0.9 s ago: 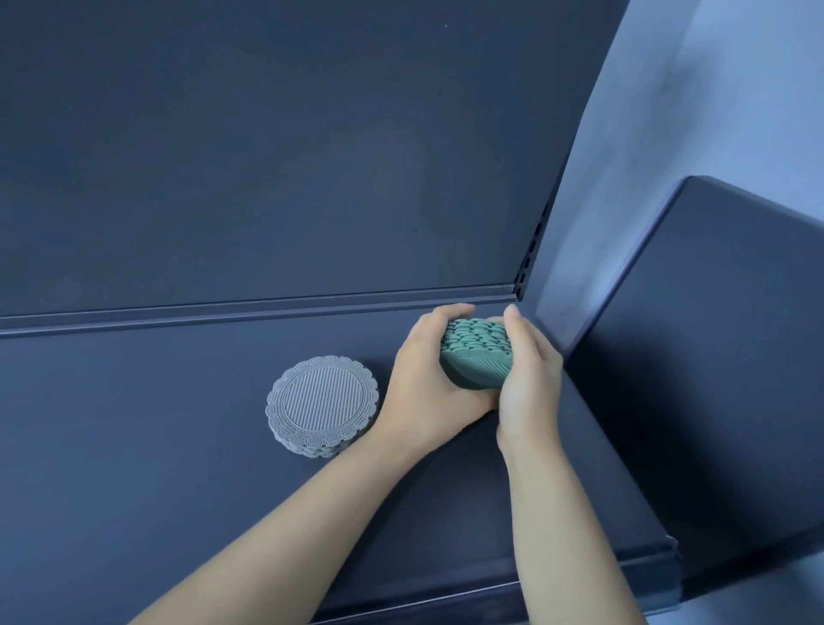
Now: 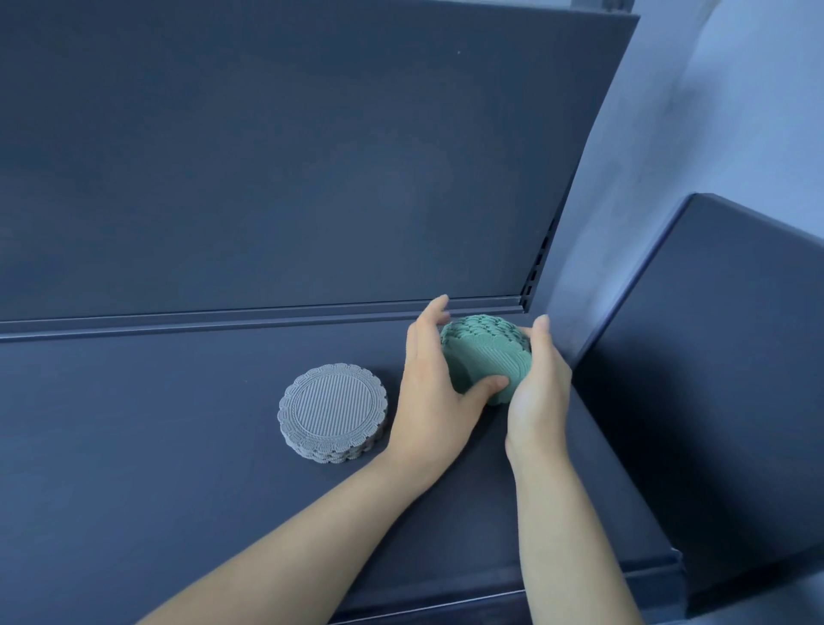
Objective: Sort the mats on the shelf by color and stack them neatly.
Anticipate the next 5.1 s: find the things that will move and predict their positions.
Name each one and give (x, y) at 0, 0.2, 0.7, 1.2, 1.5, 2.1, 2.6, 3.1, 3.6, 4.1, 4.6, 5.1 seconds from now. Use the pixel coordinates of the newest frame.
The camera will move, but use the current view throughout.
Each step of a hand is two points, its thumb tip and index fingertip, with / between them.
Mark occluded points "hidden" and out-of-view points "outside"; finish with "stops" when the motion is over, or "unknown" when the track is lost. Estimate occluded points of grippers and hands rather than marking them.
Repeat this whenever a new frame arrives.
stack of green scalloped mats: (485, 358) (488, 357) (484, 360) (509, 389) (466, 400) (451, 398) stops
left hand: (500, 380)/(451, 300) (504, 382)/(461, 307) (527, 405)/(456, 304) (524, 450)/(498, 365) (499, 439)/(456, 379) (455, 428)/(430, 320) unknown
right hand: (541, 315)/(501, 330) (529, 317)/(492, 338) (492, 361)/(473, 339) (511, 372)/(505, 376) (539, 380)/(522, 378) (535, 380)/(532, 369) outside unknown

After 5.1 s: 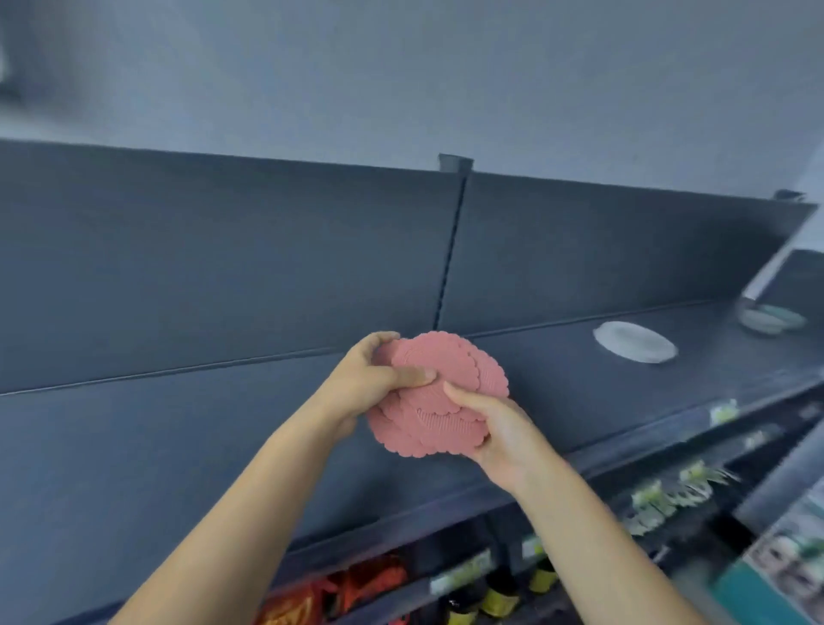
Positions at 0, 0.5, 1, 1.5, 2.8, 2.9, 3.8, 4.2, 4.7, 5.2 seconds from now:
stack of pink scalloped mats: (438, 393) outside outside (748, 304) (719, 306) (719, 304) (731, 307) (728, 311) (719, 319) (719, 323)
left hand: (440, 375)/(408, 335) outside/(795, 387) outside/(815, 314) (754, 316)/(750, 288) (743, 317)/(723, 292) (743, 317)/(722, 292) (751, 327)/(726, 285) (743, 326)/(724, 289) (749, 331)/(711, 313) (749, 330)/(706, 314)
right hand: (440, 389)/(433, 380) outside outside (771, 287)/(758, 289) (736, 290)/(724, 294) (738, 288)/(724, 291) (736, 297)/(734, 294) (731, 301)/(728, 307) (773, 310)/(769, 305) (795, 340)/(784, 330)

